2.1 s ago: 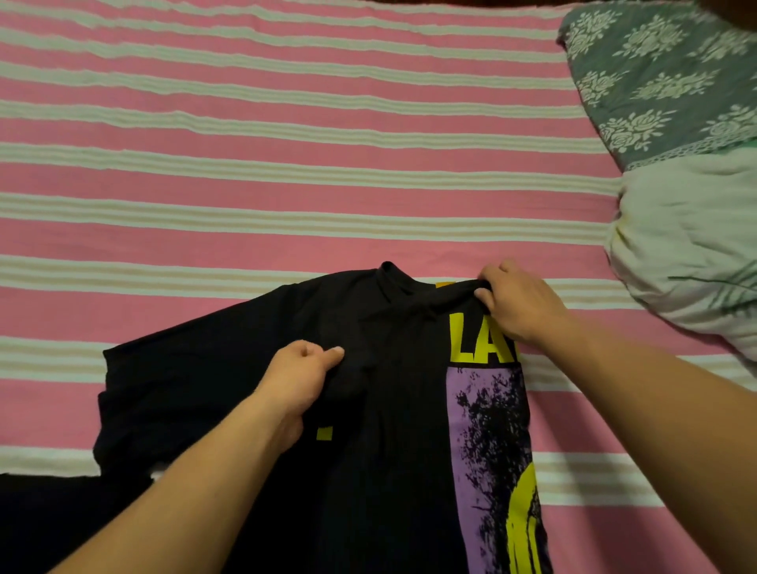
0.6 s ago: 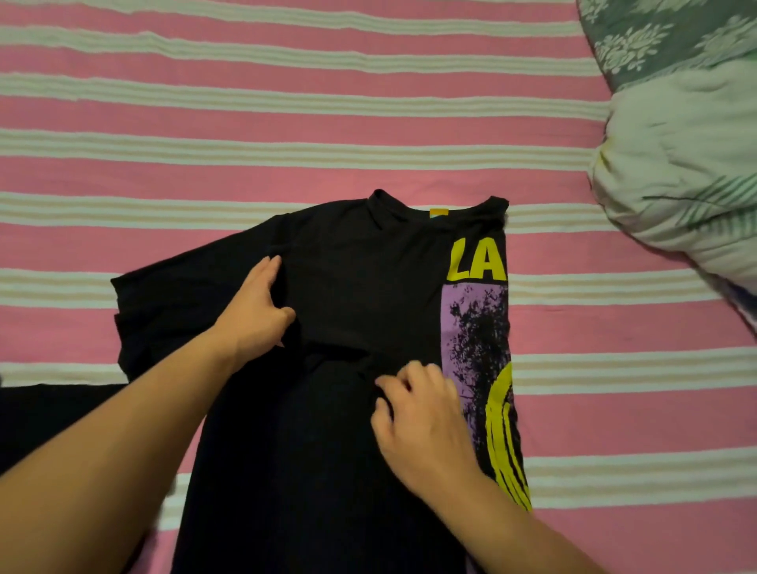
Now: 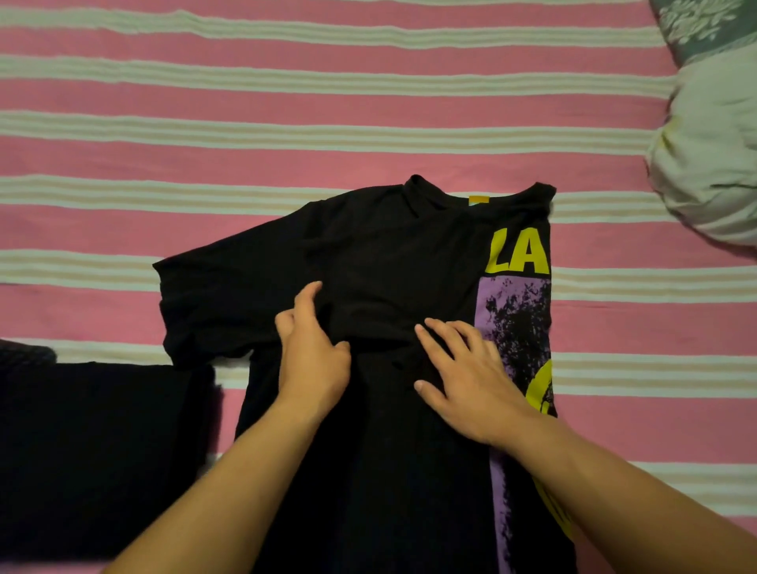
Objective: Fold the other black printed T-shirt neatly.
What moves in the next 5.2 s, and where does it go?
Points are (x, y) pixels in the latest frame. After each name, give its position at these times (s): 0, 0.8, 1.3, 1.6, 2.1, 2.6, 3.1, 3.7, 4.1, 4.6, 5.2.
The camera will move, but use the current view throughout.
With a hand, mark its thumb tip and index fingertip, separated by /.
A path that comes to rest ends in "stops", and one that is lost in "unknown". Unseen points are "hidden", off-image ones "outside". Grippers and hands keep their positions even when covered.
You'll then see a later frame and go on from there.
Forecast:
black T-shirt with purple and yellow print: (384, 414) (385, 395) (382, 389) (360, 398) (399, 387) (439, 381) (448, 405) (431, 421) (433, 414) (420, 408) (413, 394)
left hand: (348, 340)/(318, 280) (333, 268)/(311, 251) (348, 227)/(338, 231) (315, 245)/(316, 254) (471, 191)/(457, 198) (523, 236)/(515, 220) (469, 368)/(451, 329) (453, 388)/(443, 388) (424, 381)/(412, 397) (472, 385)/(463, 321) (427, 216)/(430, 216)
right hand: (415, 378)/(419, 322) (493, 348)/(506, 302) (428, 346)/(442, 307) (347, 387)/(366, 350) (520, 357)/(524, 346) (535, 354)/(543, 352) (511, 304)/(518, 273) (425, 227)/(436, 220) (426, 213)/(433, 214) (510, 253)/(520, 230) (512, 241)/(524, 246)

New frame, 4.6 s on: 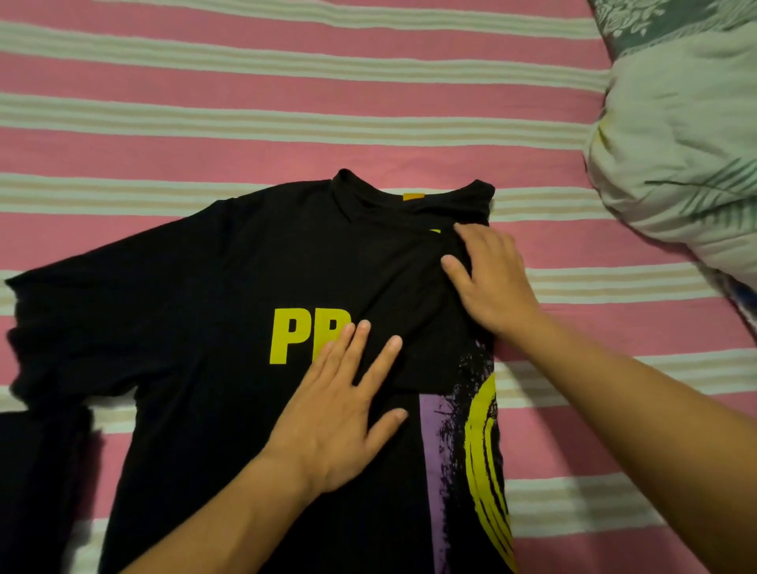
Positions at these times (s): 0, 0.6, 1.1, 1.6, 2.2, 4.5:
black T-shirt with purple and yellow print: (355, 432) (347, 417) (342, 435) (303, 430) (234, 438) hidden
left hand: (406, 408)/(395, 335) (358, 215)/(361, 215) (398, 338)/(369, 289) (23, 317)/outside outside unknown
right hand: (448, 255)/(459, 229) (452, 241)/(464, 247) (419, 312)/(425, 266) (213, 311)/(217, 306) (42, 327)/(67, 293) unknown

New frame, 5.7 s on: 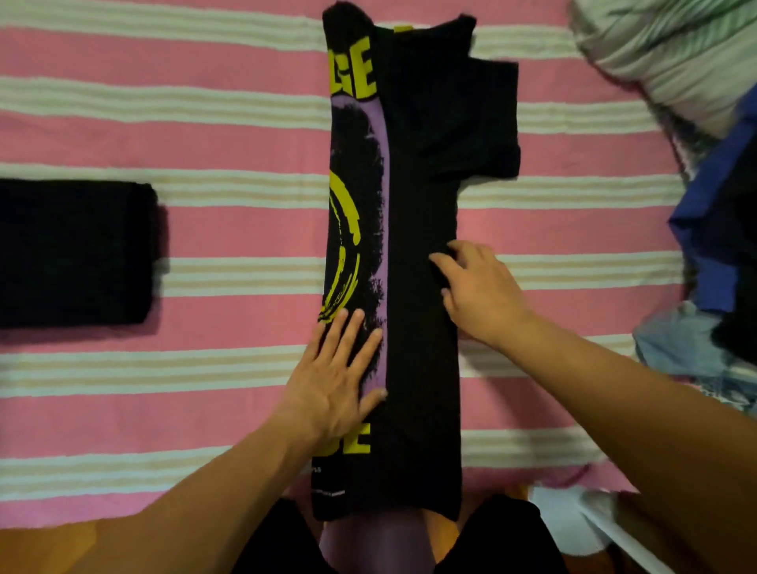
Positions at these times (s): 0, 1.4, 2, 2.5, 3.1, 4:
black T-shirt with purple and yellow print: (396, 260) (402, 197) (395, 196) (390, 206) (394, 193) (395, 192)
left hand: (385, 382)/(376, 327) (425, 130)/(421, 90) (349, 77)/(372, 94) (355, 70)/(373, 83) (434, 54)/(438, 48) (364, 79)/(357, 42)
right hand: (446, 287)/(439, 253) (518, 128)/(515, 107) (413, 112)/(411, 99) (449, 61)/(456, 67) (426, 164)/(436, 171) (447, 86)/(477, 47)

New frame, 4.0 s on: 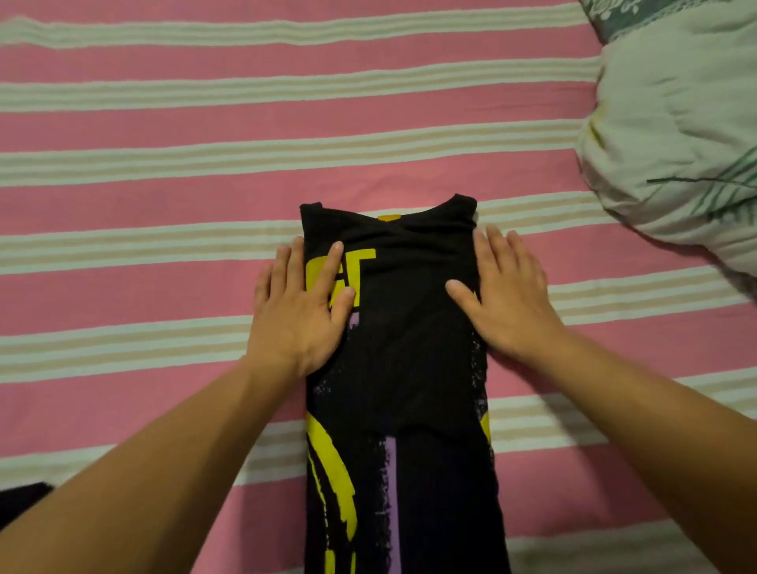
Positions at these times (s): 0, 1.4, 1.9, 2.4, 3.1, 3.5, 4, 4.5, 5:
black T-shirt with purple and yellow print: (400, 426) outside outside outside outside outside outside outside outside
left hand: (346, 286)/(334, 241) (296, 541)/(331, 545) (292, 520)/(293, 552) (411, 468)/(408, 399) outside outside outside outside outside
right hand: (452, 279)/(482, 228) (524, 520)/(480, 502) (490, 452)/(501, 465) (419, 437)/(416, 374) outside outside outside outside outside

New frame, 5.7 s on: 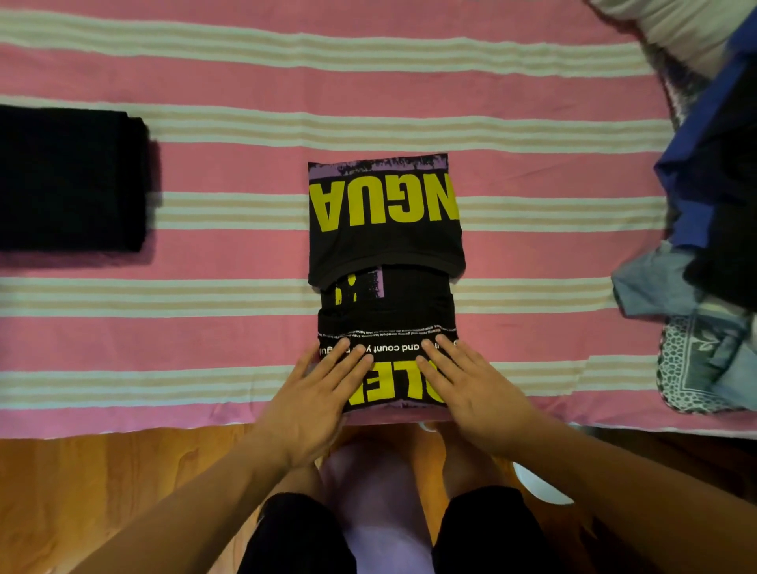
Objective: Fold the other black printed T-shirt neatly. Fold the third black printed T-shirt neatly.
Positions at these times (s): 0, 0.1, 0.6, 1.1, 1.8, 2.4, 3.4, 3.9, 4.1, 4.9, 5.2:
black T-shirt with purple and yellow print: (387, 284) (388, 304) (389, 276) (387, 272) (379, 272) (366, 303) (43, 171) (43, 179) stops
black T-shirt with yellow print: (729, 231) (729, 231) (729, 231) (729, 231) (729, 231) (729, 231) (729, 231) (729, 231) (729, 231) outside hidden
left hand: (344, 417)/(362, 359) (354, 436)/(374, 381) (320, 246)/(312, 237) (314, 218)/(315, 227) (350, 257)/(340, 220) (315, 315)/(311, 273) (68, 179)/(46, 133) (268, 222)/(271, 198) (700, 186)/(664, 175) outside unknown
right hand: (444, 391)/(420, 349) (446, 410)/(419, 371) (438, 222)/(445, 217) (449, 219)/(447, 203) (410, 267)/(430, 226) (398, 259)/(405, 258) (85, 189)/(91, 141) (403, 286)/(407, 260) (710, 298)/(687, 274) outside unknown

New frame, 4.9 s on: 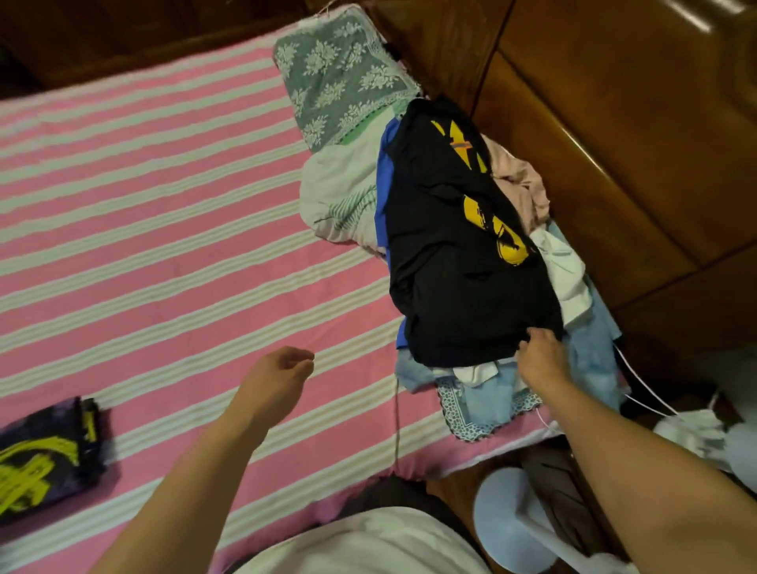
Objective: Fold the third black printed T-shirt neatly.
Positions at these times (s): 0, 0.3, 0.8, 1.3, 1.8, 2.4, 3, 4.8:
black T-shirt with yellow print: (464, 243) (425, 222) (155, 507) (81, 497) (118, 457) (177, 421) (197, 442) (36, 274)
left hand: (309, 360)/(316, 356) (269, 413)/(285, 400) (115, 493)/(108, 505) outside outside outside outside outside
right hand: (527, 343)/(532, 333) (434, 329)/(426, 325) (175, 397)/(127, 407) (88, 375)/(23, 385) (145, 412)/(160, 410) (316, 262)/(284, 244) (410, 324)/(419, 300) outside

